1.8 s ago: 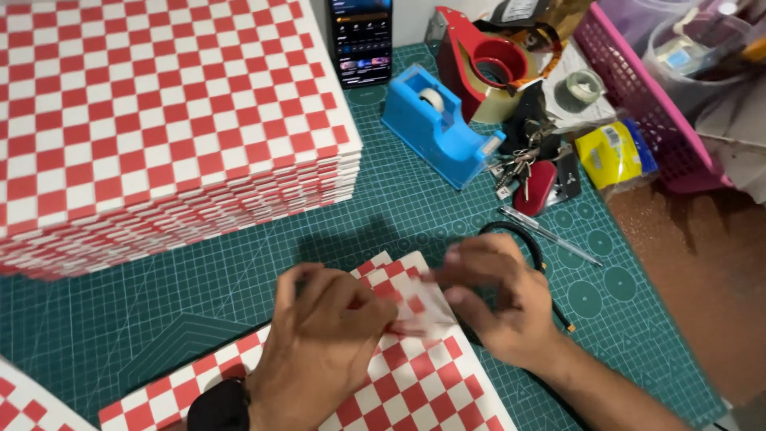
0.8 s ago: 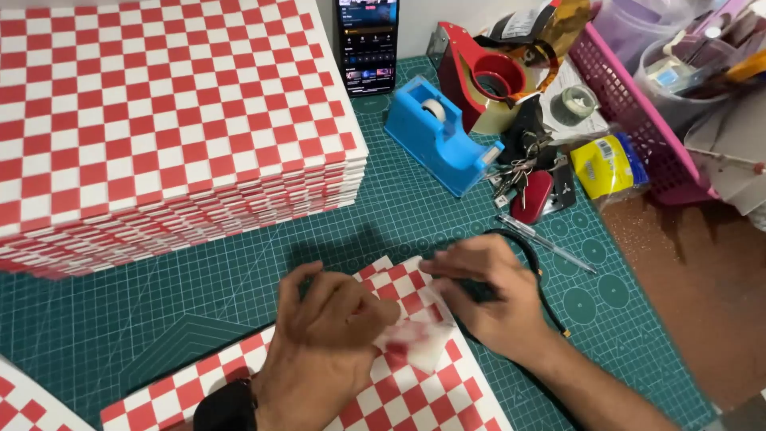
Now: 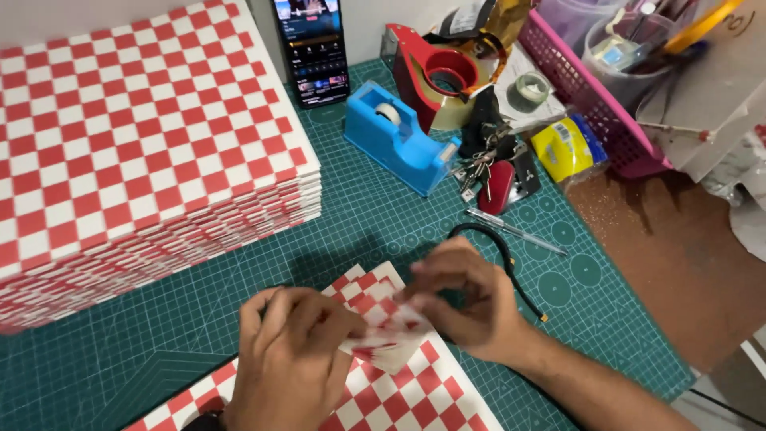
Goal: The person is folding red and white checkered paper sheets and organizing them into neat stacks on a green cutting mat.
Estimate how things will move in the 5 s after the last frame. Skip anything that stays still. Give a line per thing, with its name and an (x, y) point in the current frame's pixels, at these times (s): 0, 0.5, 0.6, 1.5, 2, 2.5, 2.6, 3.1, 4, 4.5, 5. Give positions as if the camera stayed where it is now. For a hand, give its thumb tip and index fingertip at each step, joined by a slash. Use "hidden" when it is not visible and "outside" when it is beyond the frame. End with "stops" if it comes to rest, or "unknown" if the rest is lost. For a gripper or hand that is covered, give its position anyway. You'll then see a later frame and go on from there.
red and white checkered paper sheets: (365, 389) (366, 392) (361, 387) (346, 393) stops
left hand: (344, 331)/(352, 334) (338, 341)/(346, 329) (329, 350)/(349, 334) (333, 347)/(351, 326) (356, 335)/(348, 343) (318, 353)/(352, 339) (320, 350)/(354, 334) (322, 353)/(354, 341) (327, 346)/(351, 340) (335, 338)/(350, 337) (332, 349)/(351, 326)
right hand: (411, 300)/(412, 267) (406, 299)/(410, 254) (400, 295)/(400, 251) (403, 292)/(401, 251) (401, 296)/(400, 253) (397, 301)/(399, 253) (399, 311)/(406, 262) (409, 305)/(414, 269) (407, 300)/(410, 267) (406, 299)/(416, 264) (407, 295)/(408, 262)

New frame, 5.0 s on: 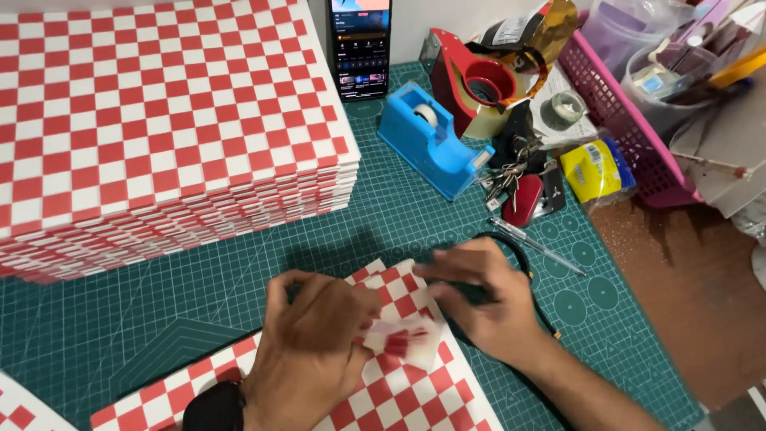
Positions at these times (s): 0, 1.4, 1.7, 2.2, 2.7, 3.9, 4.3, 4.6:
left hand: (351, 339)/(374, 318) (352, 334)/(370, 330) (365, 332)/(375, 333) (374, 333)/(374, 326) (372, 332)/(381, 326) (361, 337)/(375, 326) (369, 327)/(371, 329) (359, 338)/(379, 330)
right hand: (429, 295)/(434, 263) (418, 295)/(424, 256) (428, 296)/(434, 265) (429, 292)/(430, 269) (428, 295)/(430, 271) (418, 298)/(423, 272) (424, 295)/(424, 269) (437, 296)/(433, 282)

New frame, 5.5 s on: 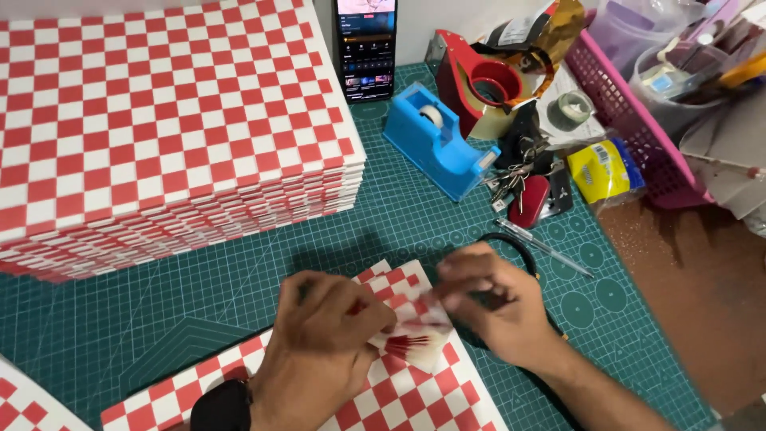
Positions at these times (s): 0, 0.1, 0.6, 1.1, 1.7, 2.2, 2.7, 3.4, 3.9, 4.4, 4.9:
left hand: (351, 338)/(383, 330) (361, 331)/(380, 323) (352, 331)/(379, 332) (352, 329)/(376, 329) (359, 332)/(378, 320) (352, 333)/(374, 327) (358, 332)/(375, 326) (371, 332)/(388, 322) (368, 331)/(385, 320) (375, 329)/(378, 319) (372, 321)/(375, 329)
right hand: (439, 295)/(436, 276) (431, 296)/(433, 261) (430, 293)/(429, 254) (426, 294)/(425, 255) (427, 301)/(428, 266) (429, 297)/(429, 261) (424, 305)/(427, 271) (436, 299)/(444, 271) (439, 288)/(436, 267) (429, 292)/(429, 264) (429, 291)/(431, 259)

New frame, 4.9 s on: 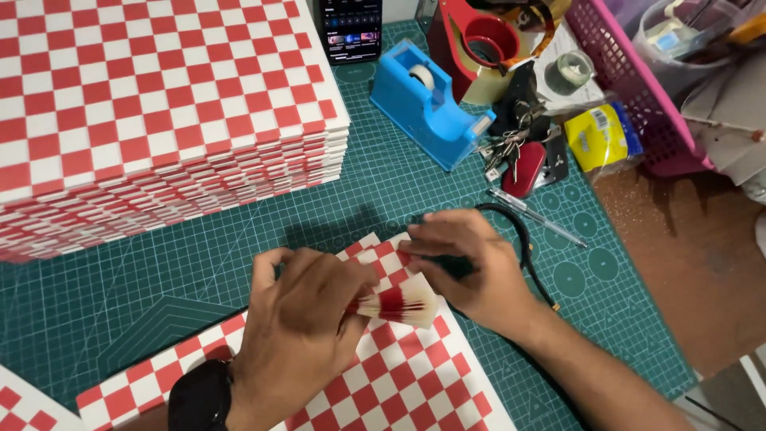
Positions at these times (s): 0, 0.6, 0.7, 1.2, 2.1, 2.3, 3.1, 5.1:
red and white checkered paper bundle: (23, 406) (23, 406) (23, 406) (23, 406) (23, 406) (23, 406) (23, 406) (48, 408)
red and white checkered paper sheets: (354, 371) (393, 364) (411, 365) (399, 376) (318, 379) (322, 385) (325, 393) (447, 387)
left hand: (359, 297)/(362, 305) (367, 303)/(377, 306) (363, 307)/(373, 299) (383, 310)/(380, 283) (166, 214)/(184, 208) outside outside unknown
right hand: (419, 264)/(420, 231) (419, 266)/(419, 240) (429, 280)/(432, 248) (435, 306)/(428, 283) (425, 313)/(403, 303) (426, 311)/(403, 301) (430, 318)/(400, 304) (426, 332)/(392, 314)

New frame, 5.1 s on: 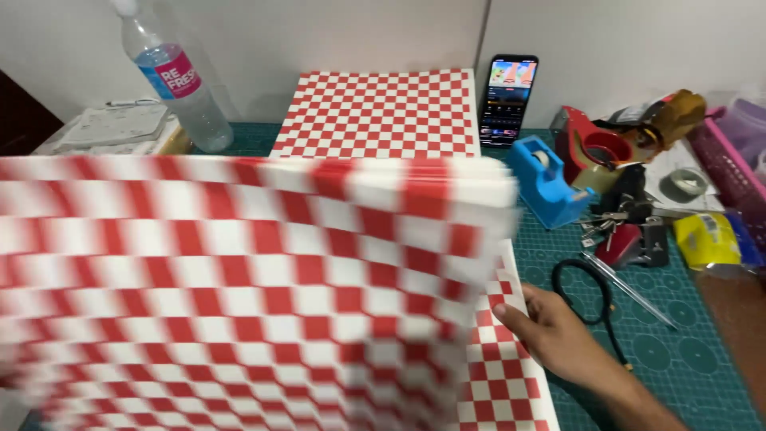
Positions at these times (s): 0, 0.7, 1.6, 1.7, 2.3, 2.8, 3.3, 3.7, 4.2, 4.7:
red and white checkered paper bundle: (233, 305) (394, 351) (397, 352) (402, 354) (436, 329) (453, 265) (464, 293) (460, 276) (461, 273) (471, 280)
left hand: (103, 224)/(88, 211) (299, 266)/(299, 272) (303, 269)/(302, 276) (303, 269)/(303, 276) (290, 311)/(282, 278) (263, 290)/(262, 252) (269, 300)/(273, 269) (264, 302)/(274, 266) (270, 305)/(275, 270) (293, 312)/(294, 297)
right hand: (496, 306)/(475, 295) (495, 312)/(477, 301) (500, 307)/(483, 295) (500, 308)/(482, 292) (531, 295)/(522, 281) (609, 297)/(609, 256) (579, 319)/(594, 278) (559, 306)/(593, 267) (551, 319)/(594, 257) (531, 313)/(558, 271)

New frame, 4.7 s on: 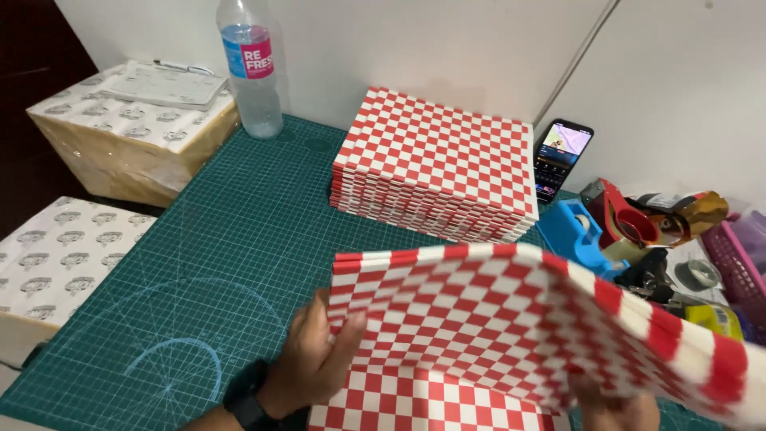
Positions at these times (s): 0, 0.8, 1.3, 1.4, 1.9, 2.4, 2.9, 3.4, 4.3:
red and white checkered paper bundle: (509, 323) (441, 124) (434, 140) stops
left hand: (354, 324)/(363, 310) (370, 107)/(358, 107) (341, 107)/(332, 101) (346, 131)/(342, 112) (366, 176)/(365, 150) (365, 172)/(365, 162) (365, 172)/(365, 158) (359, 173)/(361, 140) (355, 169)/(355, 138)
right hand: (576, 369)/(600, 333) (507, 137)/(513, 139) (489, 148)/(499, 152) (492, 148)/(503, 152) (496, 151)/(505, 153) (497, 152)/(506, 158) (513, 205)/(526, 175) (511, 211)/(520, 191) (509, 209)/(523, 185)

